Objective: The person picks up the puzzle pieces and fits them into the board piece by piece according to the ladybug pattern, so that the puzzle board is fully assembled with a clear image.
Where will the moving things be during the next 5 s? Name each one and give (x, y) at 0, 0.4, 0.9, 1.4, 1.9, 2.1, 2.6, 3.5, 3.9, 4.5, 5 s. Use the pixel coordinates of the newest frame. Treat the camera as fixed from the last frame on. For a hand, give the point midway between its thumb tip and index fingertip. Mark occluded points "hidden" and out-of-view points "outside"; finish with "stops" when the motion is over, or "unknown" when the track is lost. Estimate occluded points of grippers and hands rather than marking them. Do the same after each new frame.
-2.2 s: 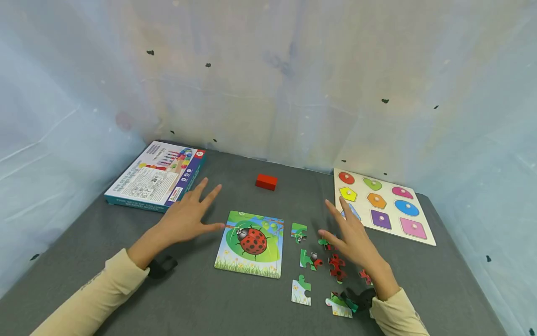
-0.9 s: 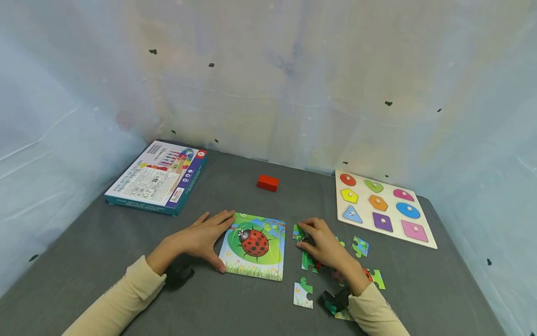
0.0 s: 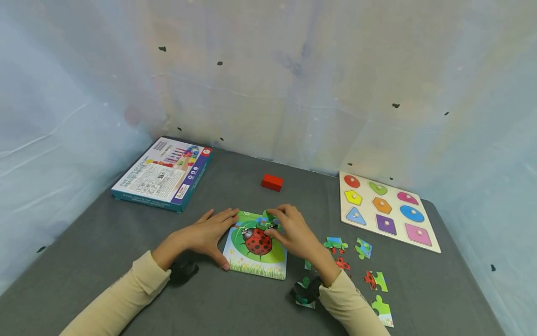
green and blue corner puzzle piece with antenna: (270, 219) (254, 221) (244, 221) stops
left hand: (231, 242) (232, 244) (231, 246) (230, 250) (231, 250) (234, 247) (239, 247) stops
right hand: (262, 223) (246, 225) (239, 228) (236, 228) (236, 227) (237, 227) (237, 226) (293, 225) (324, 226) (330, 234) (325, 241)

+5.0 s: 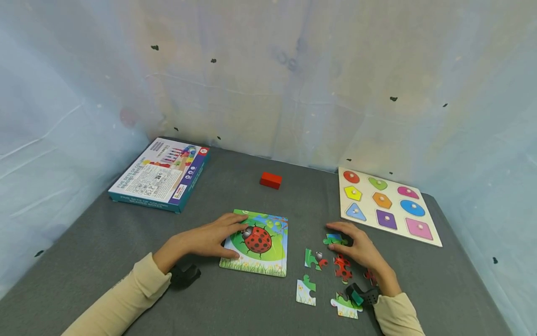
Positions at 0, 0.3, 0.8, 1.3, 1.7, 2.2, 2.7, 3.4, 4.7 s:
blue and green edge puzzle piece with red tab: (334, 240) (335, 240) (335, 240) (335, 241) (317, 233) (278, 221) (260, 222) stops
right hand: (325, 238) (324, 239) (329, 242) (329, 243) (311, 236) (271, 223) (254, 225) (251, 225) (260, 241)

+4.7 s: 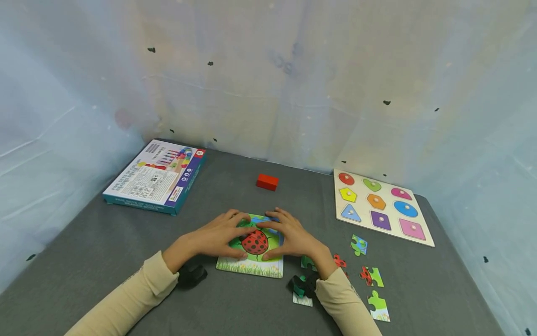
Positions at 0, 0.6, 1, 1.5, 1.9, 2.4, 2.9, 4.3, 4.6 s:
blue corner puzzle piece with green leaves: (359, 245) (359, 245) (359, 245) (359, 245) (359, 245) (360, 244) (360, 245) (284, 226) (275, 230)
right hand: (257, 242) (260, 238) (294, 229) (335, 234) (348, 235) (355, 244) (353, 247) (278, 229) (270, 232)

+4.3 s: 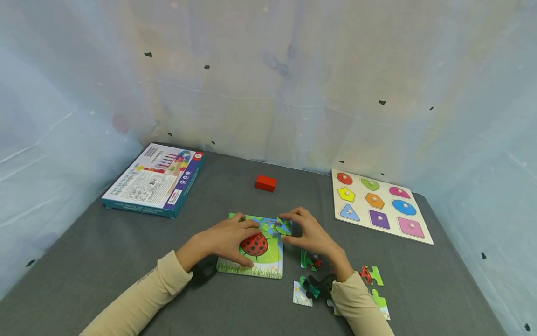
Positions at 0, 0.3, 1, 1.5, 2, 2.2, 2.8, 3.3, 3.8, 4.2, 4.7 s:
left hand: (254, 250) (255, 250) (255, 249) (258, 251) (256, 252) (253, 252) (241, 250) (233, 249) (232, 249) unknown
right hand: (277, 230) (269, 233) (265, 234) (265, 235) (263, 236) (263, 236) (262, 237) (263, 237) (262, 237) (279, 233) (305, 250)

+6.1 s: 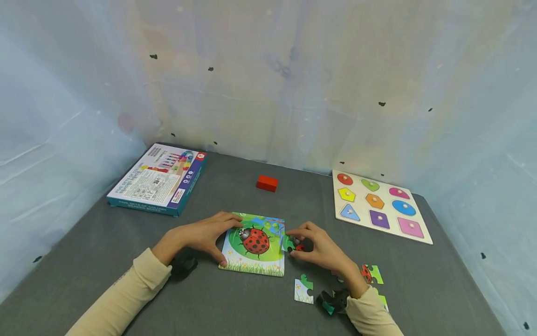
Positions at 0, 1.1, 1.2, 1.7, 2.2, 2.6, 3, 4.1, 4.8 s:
green puzzle piece with ladybug head: (291, 245) (239, 240) stops
right hand: (286, 246) (234, 242) (234, 242) (233, 241) (237, 241) (238, 240) (238, 239) (258, 234) (321, 247)

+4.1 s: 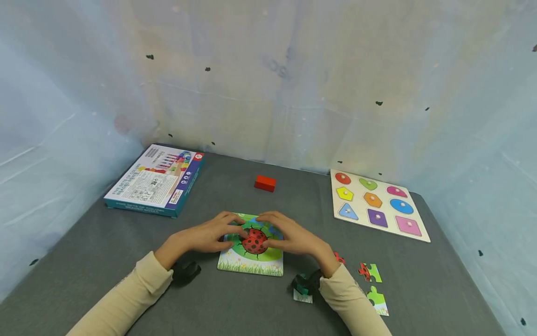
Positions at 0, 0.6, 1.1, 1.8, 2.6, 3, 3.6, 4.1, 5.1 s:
red black-spotted puzzle piece: (340, 259) (340, 259) (337, 263) (337, 263) (338, 264) (330, 246) (276, 230) (255, 242) (256, 242)
right hand: (257, 234) (320, 247) (330, 254) (329, 258) (333, 267) (325, 248) (271, 233) (252, 244) (250, 246)

